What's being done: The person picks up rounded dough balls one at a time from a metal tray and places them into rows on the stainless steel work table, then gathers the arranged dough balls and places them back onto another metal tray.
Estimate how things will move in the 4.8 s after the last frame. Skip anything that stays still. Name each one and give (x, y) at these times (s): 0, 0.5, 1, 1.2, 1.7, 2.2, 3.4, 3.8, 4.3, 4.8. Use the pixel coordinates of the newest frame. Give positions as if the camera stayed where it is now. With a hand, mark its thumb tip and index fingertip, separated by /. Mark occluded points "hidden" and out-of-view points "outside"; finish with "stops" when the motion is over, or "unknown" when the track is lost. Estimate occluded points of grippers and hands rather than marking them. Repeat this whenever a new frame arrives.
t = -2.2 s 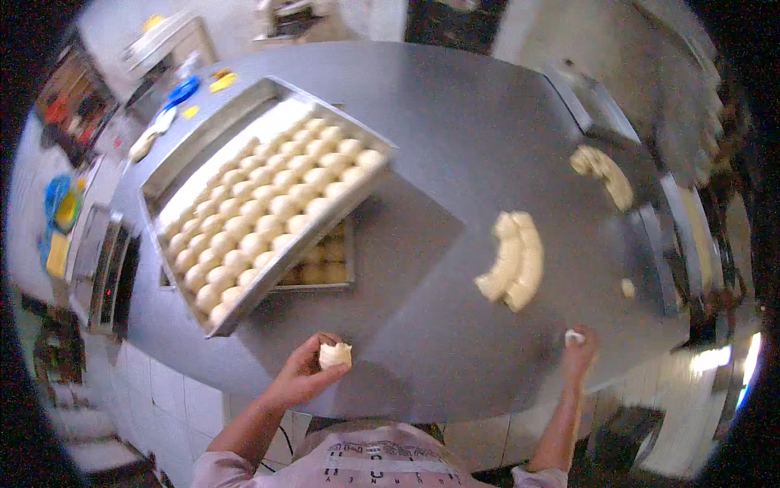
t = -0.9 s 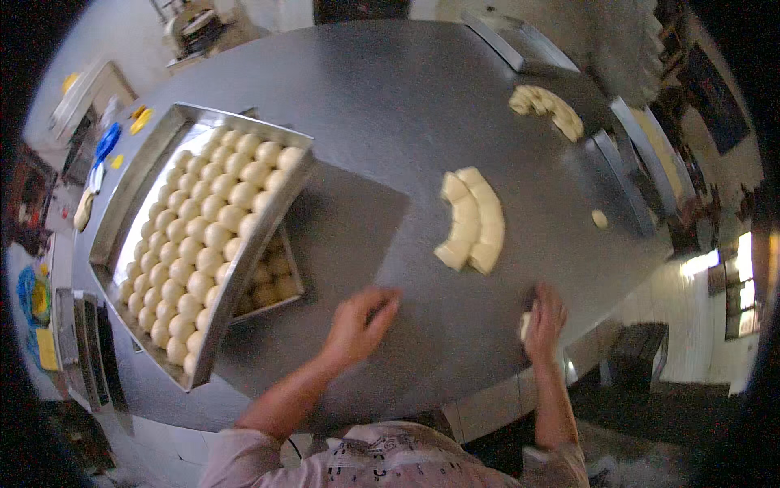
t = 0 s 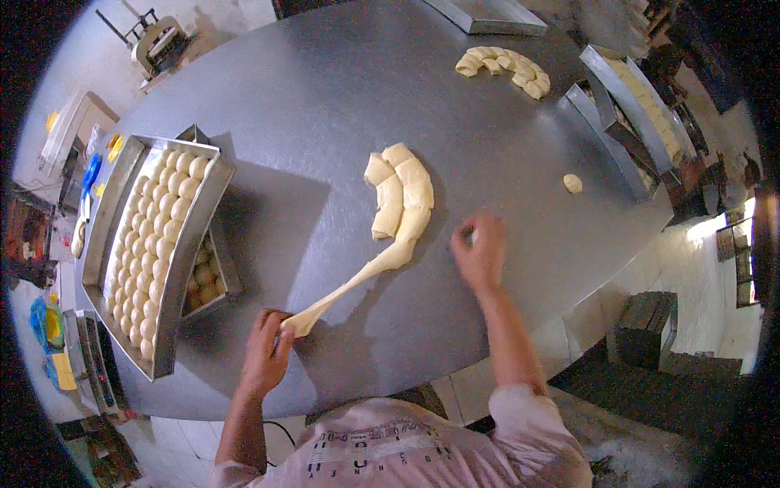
round dough ball: (469, 237) (530, 221) (260, 171) (117, 129) (139, 179) stops
round dough ball: (299, 323) (236, 346) (267, 376) (263, 399) (283, 369) (494, 265) (538, 247) (207, 132) (180, 138) (180, 138)
round dough ball: hidden hidden hidden hidden hidden (390, 246) (259, 355) (235, 398) (248, 381) (481, 298)
left hand: (285, 332)/(283, 321) (253, 341)/(239, 341) (241, 385)/(240, 374) (244, 400)/(239, 398) (218, 392)/(239, 371) (364, 290)/(361, 266) (270, 356)/(261, 351) (242, 397)/(241, 392) (229, 396)/(245, 382) (355, 269)/(357, 268)
right hand: (469, 243)/(478, 238) (506, 222)/(516, 217) (274, 165)/(271, 143) (123, 118)/(132, 98) (150, 286)/(140, 273) (482, 248)/(501, 234) (521, 247)/(526, 233) (127, 179)/(126, 145) (127, 217)/(127, 206) (478, 285)/(493, 263)

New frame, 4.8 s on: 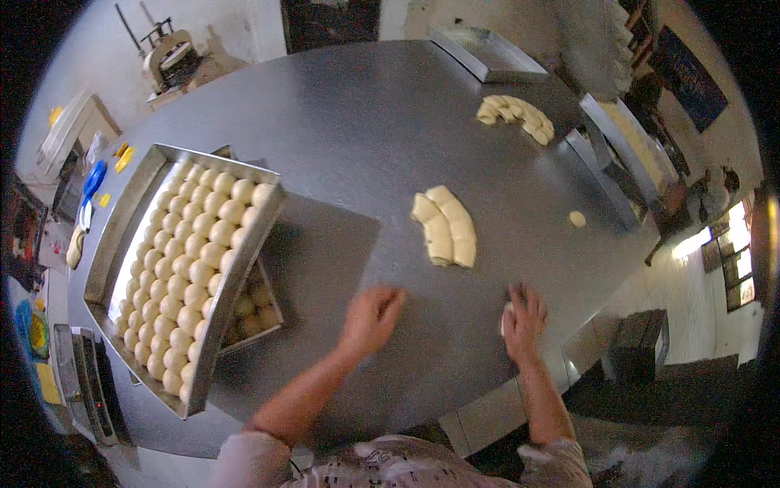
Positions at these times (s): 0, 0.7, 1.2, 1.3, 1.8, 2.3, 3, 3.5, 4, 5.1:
round dough ball: (506, 323) (500, 311) (524, 255) (527, 255) (541, 253) (339, 226) (111, 320) stops
round dough ball: hidden hidden hidden hidden hidden hidden hidden hidden (287, 332) (300, 391)
segmented dough strip: (446, 226) (435, 235) (446, 237) (431, 246) (325, 347) (238, 426) (240, 433) (328, 346) (421, 307) (446, 264)
left hand: (402, 301)/(400, 300) (428, 234)/(406, 235) (447, 230)/(429, 227) (418, 249)/(402, 244) (301, 363)/(290, 361) (216, 433)/(213, 431) (251, 455)/(227, 434) (296, 352)/(267, 331) (296, 345)/(273, 322) (293, 387)/(298, 379)
right hand: (502, 312)/(515, 292) (489, 306)/(498, 295) (514, 256)/(523, 251) (487, 264)/(495, 258) (529, 252)/(535, 247) (358, 221)/(339, 193) (145, 394)/(144, 373) (387, 373)/(377, 359) (388, 324)/(377, 304) (438, 328)/(445, 315)

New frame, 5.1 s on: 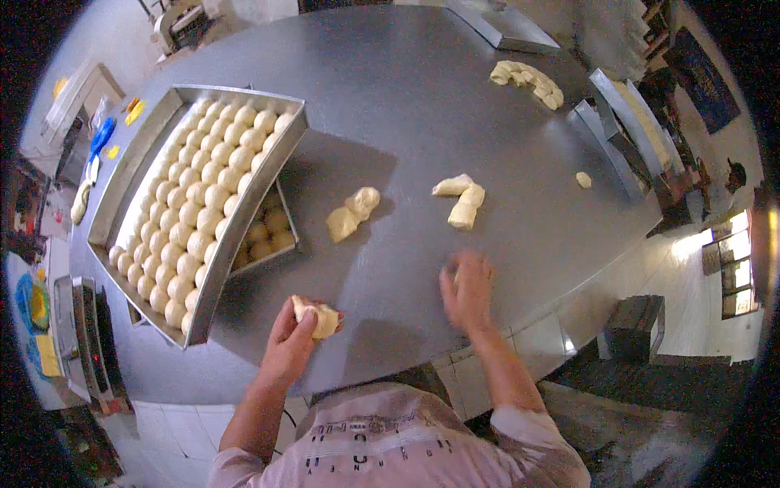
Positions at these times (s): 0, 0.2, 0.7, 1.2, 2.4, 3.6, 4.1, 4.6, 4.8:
round dough ball: hidden (511, 263) (527, 247) (541, 233) (83, 259) stops
round dough ball: (316, 317) (295, 318) (337, 308) (309, 326) (263, 331) (520, 221) (556, 250) (77, 170) (90, 242)
round dough ball: (363, 201) (363, 201) (363, 201) (363, 201) (363, 201) (391, 276) (314, 321) (255, 368) (240, 367)
round dough ball: (342, 223) (342, 223) (342, 223) (342, 223) (342, 223) (363, 272) (281, 330) (240, 382) (229, 383)
left hand: (309, 312)/(314, 304) (315, 310)/(297, 312) (345, 314)/(337, 295) (342, 323)/(325, 323) (240, 351)/(275, 323) (360, 281)/(359, 268) (295, 336)/(291, 321) (257, 381)/(253, 367) (247, 383)/(241, 370)
right hand: (454, 266)/(462, 254) (501, 253)/(512, 249) (488, 247)/(497, 243) (529, 234)/(538, 229) (246, 347)/(227, 332) (509, 226)/(517, 221) (553, 253)/(560, 236) (110, 147)/(116, 123) (125, 198)/(123, 184)

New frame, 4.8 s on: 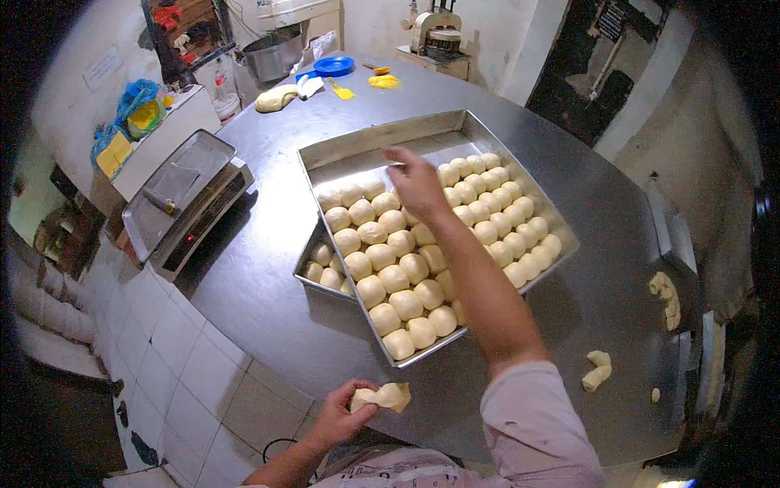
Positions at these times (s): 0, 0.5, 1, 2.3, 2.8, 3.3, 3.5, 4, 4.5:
round dough ball: (394, 395) (550, 413) (585, 430) (614, 411) (511, 183) (385, 179) stops
round dough ball: (364, 399) (501, 395) (520, 390) (521, 406) (387, 408) (411, 400) (516, 402) (593, 417) (616, 423)
left hand: (377, 407)/(376, 392) (485, 399)/(496, 390) (517, 397)/(513, 392) (509, 416)/(501, 397) (416, 408)/(396, 410) (373, 395)/(402, 392) (470, 391)/(497, 399) (579, 353)/(593, 340) (572, 378)/(573, 362)
right hand: (389, 170)/(389, 154) (540, 418)/(544, 402) (580, 418)/(588, 415) (605, 408)/(613, 403) (523, 174)/(517, 160) (439, 257)/(430, 236) (496, 408)/(494, 388) (574, 411)/(583, 407) (602, 414)/(607, 415)

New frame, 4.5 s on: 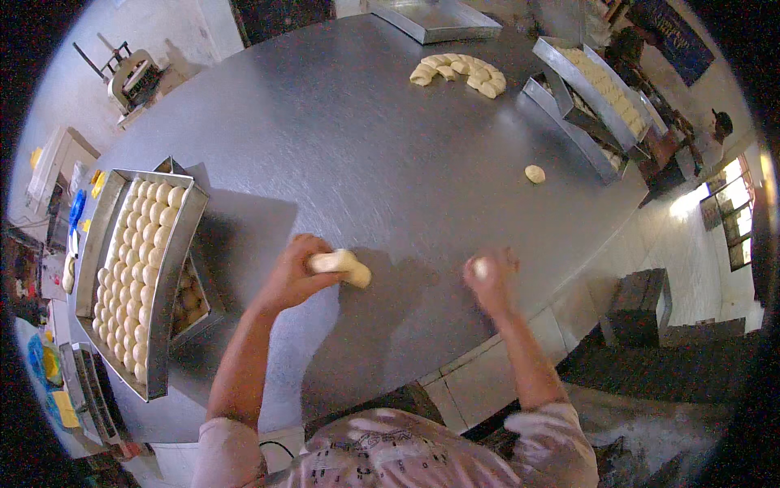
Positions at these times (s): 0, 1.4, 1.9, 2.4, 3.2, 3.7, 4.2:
round dough ball: (481, 267) (64, 229) (93, 272) stops
round dough ball: (357, 276) (227, 428) (225, 415) (429, 285) (448, 210) (457, 247) (96, 234)
segmented dough strip: (335, 264) (193, 437) (192, 429) (266, 327) (278, 334) (247, 372) (210, 418)
left hand: (338, 276)/(328, 258) (209, 438)/(199, 429) (217, 437)/(198, 420) (284, 339)/(270, 314) (281, 346)/(276, 331) (258, 381)/(252, 365) (225, 428)/(219, 412)
right hand: (466, 261)/(476, 256) (67, 219)/(71, 193) (137, 374)/(132, 351) (436, 276)/(441, 250) (438, 206)/(447, 201) (451, 255)/(457, 235) (95, 225)/(96, 203)

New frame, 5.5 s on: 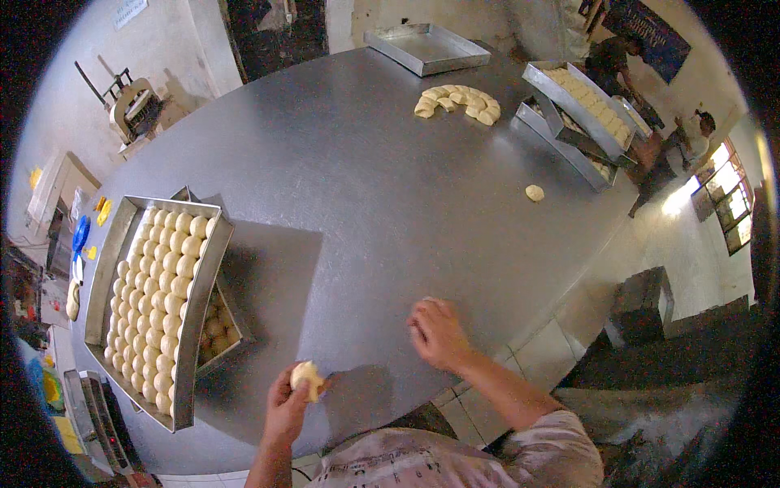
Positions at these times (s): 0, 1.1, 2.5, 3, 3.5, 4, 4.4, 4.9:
round dough ball: (422, 323) (494, 237) (97, 276) hidden hidden hidden hidden hidden
round dough ball: (306, 379) (280, 403) (232, 410) (438, 280) (431, 295) (495, 223) (481, 228) (306, 217)
left hand: (307, 380)/(301, 362) (301, 390)/(286, 398) (221, 429)/(260, 402) (306, 367)/(297, 349) (295, 366)/(290, 351) (302, 363)/(297, 347) (306, 372)/(298, 353) (133, 253)/(128, 239)
right hand: (414, 315)/(420, 303) (474, 242)/(481, 233) (202, 381)/(191, 370) (435, 264)/(446, 247) (427, 282)/(432, 276) (481, 228)/(487, 222) (473, 225)/(478, 219) (315, 215)/(309, 194)

